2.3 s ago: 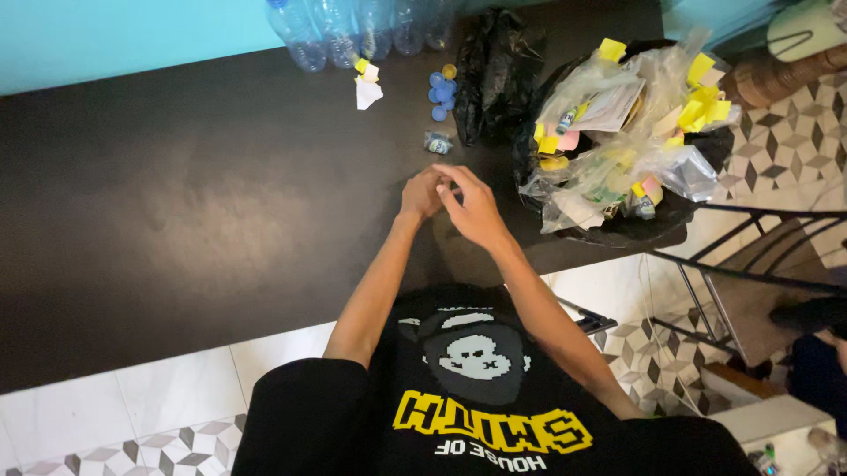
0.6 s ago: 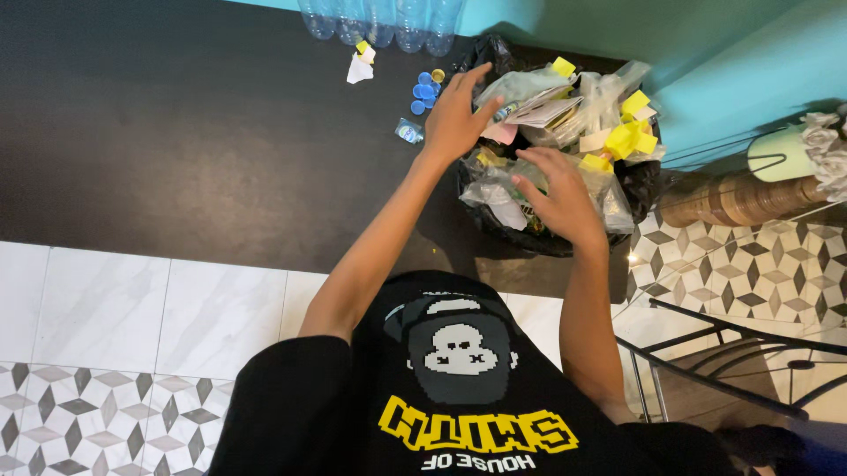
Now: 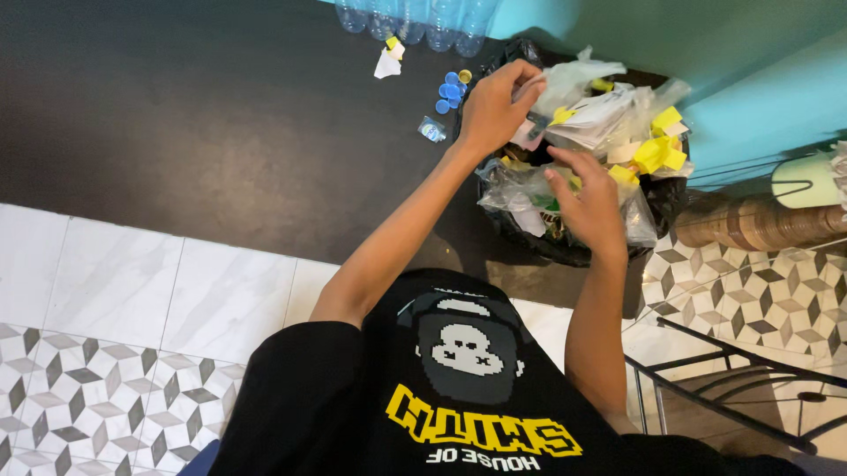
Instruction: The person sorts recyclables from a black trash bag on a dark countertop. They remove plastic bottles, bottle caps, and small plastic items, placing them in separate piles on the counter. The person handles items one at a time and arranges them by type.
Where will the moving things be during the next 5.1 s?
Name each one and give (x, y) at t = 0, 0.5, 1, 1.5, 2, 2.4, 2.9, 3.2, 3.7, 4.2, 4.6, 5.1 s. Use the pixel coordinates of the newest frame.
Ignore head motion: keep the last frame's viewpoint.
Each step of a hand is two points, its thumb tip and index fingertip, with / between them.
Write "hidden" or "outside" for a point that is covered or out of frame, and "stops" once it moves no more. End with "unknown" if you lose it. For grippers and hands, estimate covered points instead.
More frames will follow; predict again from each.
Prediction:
translucent crumpled plastic bag: (569, 82) (581, 67) (546, 63) (415, 132) (409, 162) (419, 182) (406, 182) (419, 166) (420, 151) (409, 151) stops
left hand: (542, 85)/(535, 77) (554, 71)/(549, 60) (502, 49)/(507, 47) (423, 124)/(427, 106) (400, 160)/(384, 129) (419, 188)/(417, 162) (408, 186)/(403, 168) (416, 178)/(409, 151) (408, 162)/(413, 136) (393, 141)/(387, 122) (370, 137)/(368, 129) (382, 127)/(380, 121)
right hand: (550, 174)/(552, 150) (561, 164)/(559, 143) (583, 138)/(594, 110) (467, 157)/(496, 89) (447, 159)/(457, 130) (442, 179)/(439, 161) (418, 204)/(418, 181) (438, 187)/(440, 169) (423, 181)/(437, 157) (406, 183)/(431, 154) (408, 182)/(438, 155) (407, 177)/(433, 149)

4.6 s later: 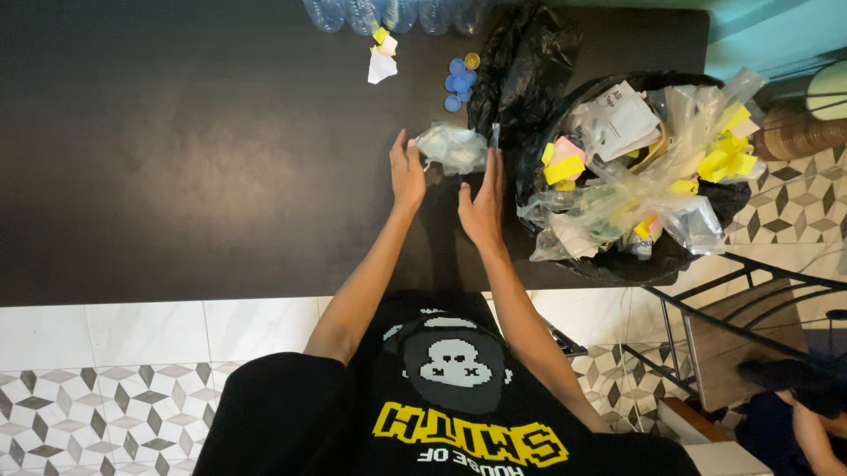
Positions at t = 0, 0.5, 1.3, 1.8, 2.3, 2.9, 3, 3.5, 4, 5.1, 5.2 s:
translucent crumpled plastic bag: (454, 148) (454, 148) (474, 107) (463, 150) (464, 162) (463, 152) (466, 151) (461, 156) (475, 124) stops
yellow sticky note: (564, 169) (564, 169) (564, 169) (564, 169) (564, 169) (564, 169) (564, 169) (564, 169) (564, 169) (561, 107) (562, 107)
pink paper note: (566, 152) (566, 152) (566, 152) (566, 152) (566, 152) (566, 152) (566, 152) (566, 152) (566, 152) (559, 86) (558, 86)
left hand: (410, 142)/(403, 131) (420, 127)/(414, 118) (422, 136)/(410, 120) (434, 140)/(425, 121) (449, 137)/(447, 119) (439, 165)/(431, 137) (444, 169)/(436, 137) (431, 148)/(423, 118) (449, 115)/(440, 82) (537, 103)/(544, 79) (540, 108)/(547, 82)
right hand: (465, 185)/(494, 149) (464, 181)/(488, 144) (461, 146)/(466, 120) (459, 187)/(470, 163) (453, 200)/(463, 180) (441, 183)/(471, 162) (439, 182)/(468, 161) (443, 194)/(460, 168) (453, 165)/(464, 115) (554, 102)/(551, 54) (551, 98)/(546, 49)

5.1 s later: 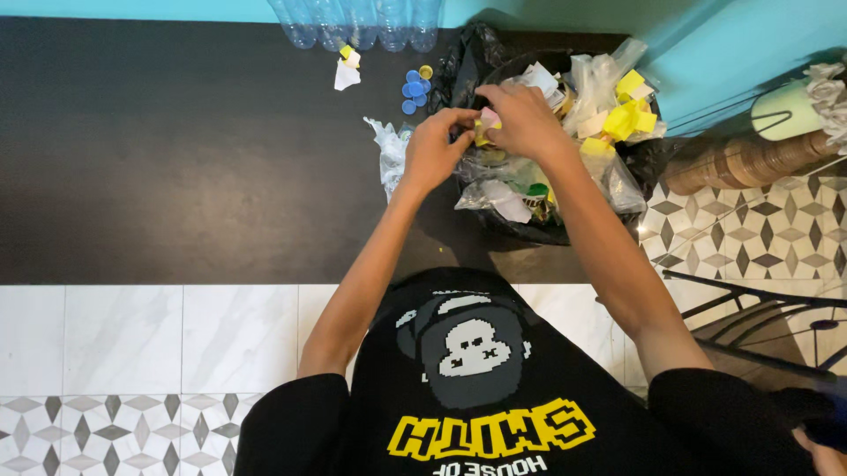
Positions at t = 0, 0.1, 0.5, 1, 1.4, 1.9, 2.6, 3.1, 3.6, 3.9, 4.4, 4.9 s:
yellow sticky note: (482, 134) (482, 134) (485, 137) (487, 129) (510, 127) (525, 110) (526, 123) (535, 128) (544, 123) (537, 124) (408, 95) (320, 91)
pink paper note: (490, 119) (489, 119) (484, 125) (495, 132) (504, 138) (506, 133) (513, 146) (521, 153) (515, 156) (485, 168) stops
small white paper scrap: hidden hidden hidden hidden hidden (505, 110) (511, 124) (520, 129) (515, 136) (506, 135) (407, 127) (295, 134)
left hand: (471, 134)/(475, 113) (474, 139)/(478, 116) (474, 146)/(478, 132) (474, 143)/(471, 129) (484, 147)/(480, 124) (503, 119)/(496, 114) (513, 126)/(505, 122) (522, 134)/(513, 130) (509, 143)/(508, 139) (497, 144)/(500, 134) (403, 132)/(400, 132) (294, 139)/(289, 142)
right hand: (490, 135)/(483, 93) (488, 131)/(478, 89) (488, 137)/(480, 85) (492, 136)/(495, 134) (511, 130)/(521, 124) (526, 113)/(531, 111) (530, 128)/(535, 122) (545, 132)/(548, 126) (557, 133)/(559, 124) (554, 135)/(555, 124) (441, 115)/(445, 108) (344, 106)/(346, 108)

